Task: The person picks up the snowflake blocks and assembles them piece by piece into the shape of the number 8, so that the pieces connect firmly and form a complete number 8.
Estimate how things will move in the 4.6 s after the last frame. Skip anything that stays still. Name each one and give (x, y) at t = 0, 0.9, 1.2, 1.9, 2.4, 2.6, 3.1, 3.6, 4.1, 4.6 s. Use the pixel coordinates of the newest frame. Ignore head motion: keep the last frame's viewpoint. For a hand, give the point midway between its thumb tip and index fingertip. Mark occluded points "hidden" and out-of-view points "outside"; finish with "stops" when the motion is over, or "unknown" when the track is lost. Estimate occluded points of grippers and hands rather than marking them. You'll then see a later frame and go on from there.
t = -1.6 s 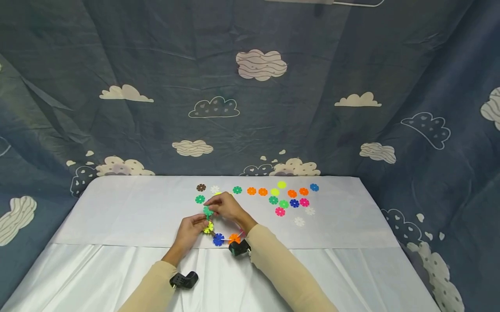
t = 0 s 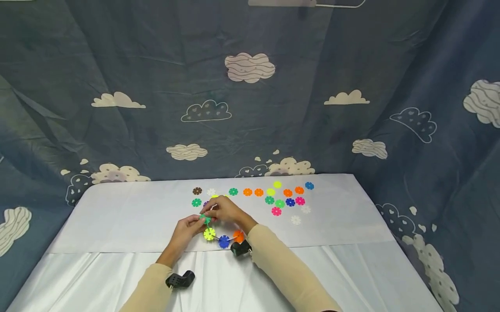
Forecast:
pink snowflake block: (276, 211) (275, 211) (259, 208) (210, 207) (209, 209) stops
right hand: (213, 211) (281, 209) (264, 205) (220, 206) (218, 206) (217, 207) (217, 205) (215, 207) stops

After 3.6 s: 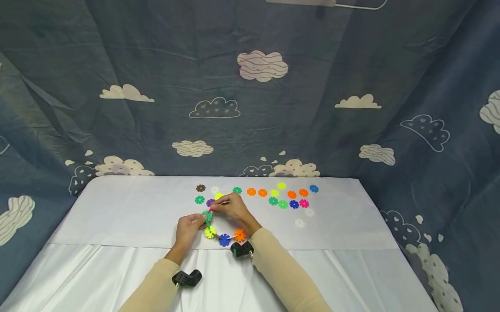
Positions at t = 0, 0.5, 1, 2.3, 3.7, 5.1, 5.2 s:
green snowflake block: (207, 217) (207, 217) (207, 218) (208, 226) (208, 226) (214, 233) (214, 233)
pink snowflake block: (211, 210) (210, 209) (211, 211) (210, 217) (210, 217) (211, 225) (211, 224)
white snowflake block: (300, 223) (300, 223) (300, 223) (301, 222) (212, 208) (209, 217) (209, 216)
right hand: (219, 205) (219, 206) (219, 207) (306, 222) (220, 204) (268, 199) (288, 200)

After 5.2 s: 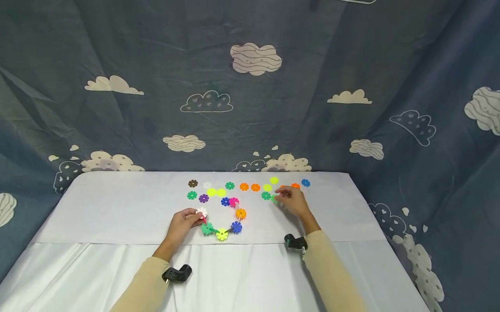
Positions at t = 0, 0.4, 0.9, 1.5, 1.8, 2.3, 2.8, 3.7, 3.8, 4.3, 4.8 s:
green snowflake block: (207, 229) (207, 229) (207, 229) (207, 228) (207, 229) (208, 230) (208, 231) (214, 239) (213, 238) (214, 234) (214, 234)
pink snowflake block: (204, 220) (204, 220) (205, 220) (205, 220) (204, 222) (204, 222) (205, 224) (208, 232) (208, 231) (210, 227) (212, 225)
white snowflake block: (202, 212) (202, 212) (202, 213) (203, 212) (202, 213) (203, 214) (203, 215) (204, 225) (205, 225) (208, 220) (210, 219)
white snowflake block: (302, 206) (302, 205) (255, 198) (210, 203) (206, 204) (203, 207) (204, 207) (207, 217) (207, 216) (211, 211) (214, 211)
light green snowflake block: (275, 199) (275, 199) (275, 199) (275, 199) (275, 199) (275, 199) (275, 199) (275, 198) (275, 198) (276, 198) (231, 200)
left hand: (209, 213) (209, 212) (209, 212) (210, 211) (210, 211) (209, 212) (210, 213) (216, 214) (216, 213) (219, 208) (221, 209)
right hand: (281, 195) (309, 204) (262, 195) (216, 200) (213, 200) (212, 201) (212, 204) (255, 191) (270, 191) (282, 197) (241, 194)

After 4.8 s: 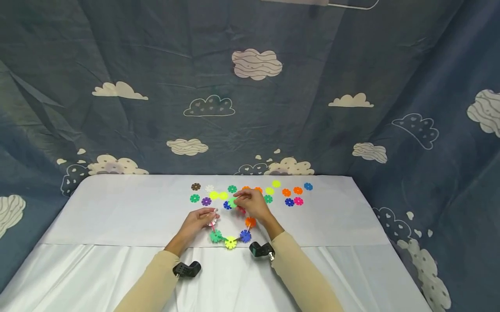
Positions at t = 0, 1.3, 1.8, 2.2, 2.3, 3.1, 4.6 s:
pink snowflake block: (214, 228) (213, 231) (212, 236) stops
white snowflake block: (212, 222) (211, 224) (209, 229) stops
white snowflake block: (216, 213) (214, 216) (213, 220) stops
light green snowflake block: (233, 203) (217, 208) (215, 213) stops
right hand: (243, 197) (224, 204) (234, 201) (235, 204) (235, 203) (231, 209) (274, 198)

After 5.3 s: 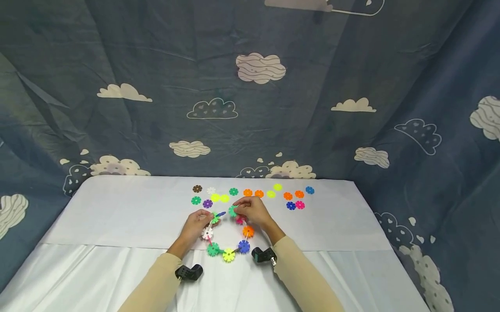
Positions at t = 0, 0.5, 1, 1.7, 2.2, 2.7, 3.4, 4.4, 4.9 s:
light green snowflake block: (214, 218) (214, 218) (213, 220) (209, 220) (206, 220) (205, 221) stops
dark blue snowflake block: (221, 214) (221, 213) (220, 215) (216, 215) (212, 215) (211, 215) stops
green snowflake block: (233, 211) (230, 212) (227, 214) (222, 212) (218, 210) stops
dark blue snowflake block: (291, 205) (291, 205) (291, 205) (290, 205) (290, 205) (273, 207) (225, 209) (222, 211) (223, 213)
right hand: (241, 206) (237, 208) (234, 209) (290, 201) (297, 205) (279, 207) (235, 209) (230, 210) (239, 216)

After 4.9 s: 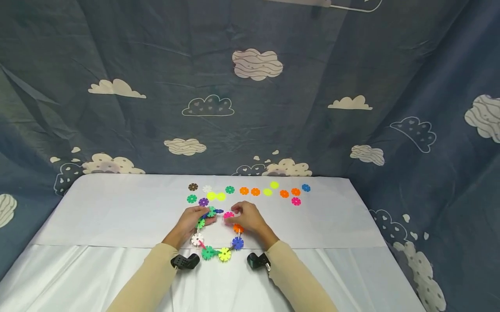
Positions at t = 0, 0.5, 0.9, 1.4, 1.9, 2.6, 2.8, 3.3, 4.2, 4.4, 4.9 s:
multicolored chain of snowflake blocks: (223, 250) (224, 249) (224, 249) (227, 251) (228, 250) (225, 253) (218, 257) (210, 242) (214, 229) (211, 228) (200, 227)
green snowflake block: (209, 253) (209, 253) (210, 254) (212, 256) (213, 256) (209, 255) (204, 255) (199, 234) (196, 222) (193, 222) (182, 224)
pink snowflake block: (202, 246) (202, 247) (203, 247) (205, 249) (207, 249) (204, 247) (199, 246) (198, 224) (200, 213) (196, 213) (186, 215)
white snowflake block: (197, 239) (198, 240) (198, 241) (200, 243) (201, 244) (199, 240) (196, 239) (200, 216) (204, 204) (200, 205) (189, 208)
light green snowflake block: (201, 224) (201, 224) (201, 225) (202, 226) (201, 227) (203, 225) (203, 224) (209, 204) (218, 198) (213, 198) (203, 201)
dark blue snowflake block: (205, 217) (204, 217) (205, 217) (206, 219) (207, 220) (209, 218) (209, 218) (218, 204) (225, 201) (221, 200) (210, 203)
green snowflake block: (211, 211) (212, 212) (212, 213) (213, 215) (214, 215) (216, 215) (217, 216) (225, 205) (233, 204) (229, 204) (217, 206)
dark blue snowflake block: (220, 211) (219, 212) (219, 213) (221, 217) (221, 216) (224, 218) (223, 220) (230, 212) (234, 212) (230, 212) (218, 213)
left hand: (218, 209) (218, 209) (219, 210) (220, 212) (220, 213) (222, 213) (224, 212) (217, 198) (237, 205) (234, 204) (224, 205)

